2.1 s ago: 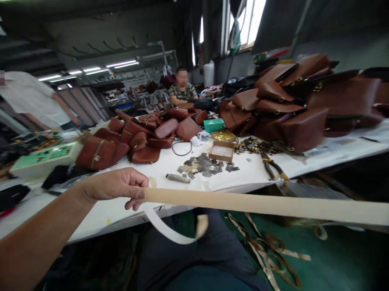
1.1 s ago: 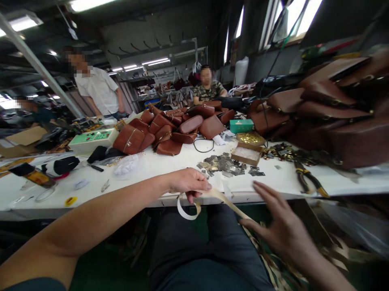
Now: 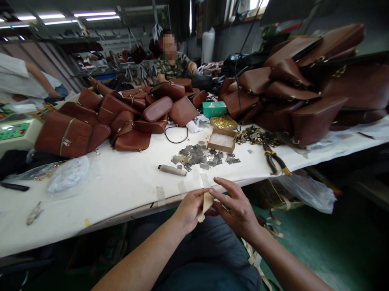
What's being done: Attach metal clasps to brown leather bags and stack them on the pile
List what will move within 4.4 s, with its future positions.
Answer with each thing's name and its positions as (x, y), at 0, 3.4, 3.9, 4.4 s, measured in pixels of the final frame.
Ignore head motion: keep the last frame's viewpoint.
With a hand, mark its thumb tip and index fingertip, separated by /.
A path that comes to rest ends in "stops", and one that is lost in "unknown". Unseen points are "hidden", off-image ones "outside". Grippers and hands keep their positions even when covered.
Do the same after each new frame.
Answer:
brown leather bag: (132, 141) (132, 141) (134, 138) (118, 160)
left hand: (215, 195)/(218, 193) (109, 146)/(98, 142) (123, 140)/(120, 143) (93, 170)/(100, 171)

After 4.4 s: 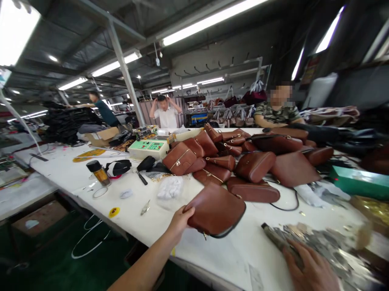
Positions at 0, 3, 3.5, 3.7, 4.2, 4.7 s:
brown leather bag: (216, 210) hidden outside outside outside outside

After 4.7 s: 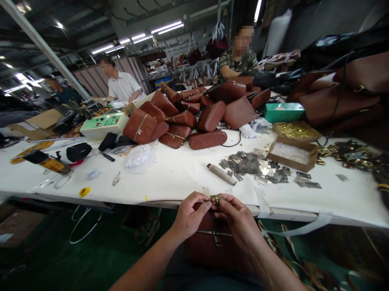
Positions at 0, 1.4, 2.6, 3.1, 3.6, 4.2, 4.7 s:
brown leather bag: (214, 242) hidden hidden hidden (208, 236) (203, 240) (203, 245)
gold metal clasp: (216, 199) hidden hidden hidden (225, 222) (214, 221) (215, 224)

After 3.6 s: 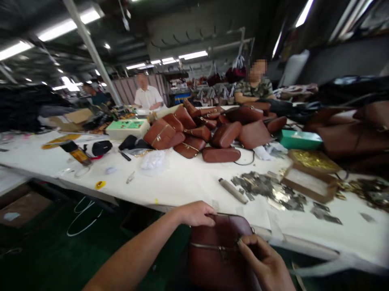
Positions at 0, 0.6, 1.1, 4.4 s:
brown leather bag: (219, 252) (214, 256) (214, 260) (211, 268)
gold metal clasp: (239, 241) (226, 238) (228, 242) (222, 238)
left hand: (215, 229)/(220, 231) (215, 235)/(223, 233) (218, 241)/(230, 241) (218, 245)/(222, 237)
right hand: (241, 246)/(244, 253) (226, 239)/(228, 245) (229, 242)/(231, 250) (228, 241)/(225, 244)

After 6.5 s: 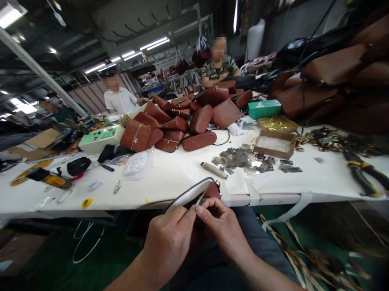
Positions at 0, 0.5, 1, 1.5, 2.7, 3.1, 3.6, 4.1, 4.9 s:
brown leather bag: (199, 212) (198, 241) (206, 235) (196, 226) (192, 220) (191, 223) (191, 224) (191, 223) (193, 218)
metal backing plate: hidden hidden hidden hidden hidden (247, 163) (207, 200) stops
grey-handled hand tool: (214, 170) (214, 170) (214, 170) (214, 170) (214, 170) (214, 170) (214, 170) (214, 170) (210, 162)
left hand: (192, 216)/(195, 216) (201, 260)/(202, 252) (205, 220)/(205, 222) (212, 221)/(207, 206) (207, 220)/(206, 201) stops
right hand: (197, 210)/(202, 213) (207, 214)/(209, 218) (218, 210)/(218, 211) (216, 202)/(217, 207) (248, 170)/(249, 168) (248, 164)/(250, 164) (207, 199)/(207, 196) (208, 200)/(208, 198) (206, 165)/(205, 159)

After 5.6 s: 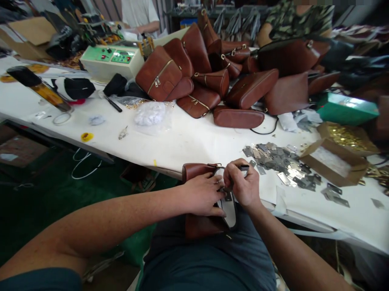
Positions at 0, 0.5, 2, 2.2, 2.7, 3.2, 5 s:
brown leather bag: (205, 206) (205, 207) (228, 224) (231, 222) (243, 222) (242, 219) (239, 232)
metal backing plate: (227, 195) (226, 196) (225, 190) (226, 190) (225, 197) (228, 195) (232, 202)
grey-handled hand tool: (238, 171) hidden (256, 186) (253, 184) (244, 181) hidden (261, 195)
left hand: (226, 216)/(227, 194) (226, 217)/(224, 192) (222, 214)/(215, 204) (223, 214)/(220, 197) (230, 222)/(221, 204) (237, 220)/(223, 202) (236, 221)/(227, 206)

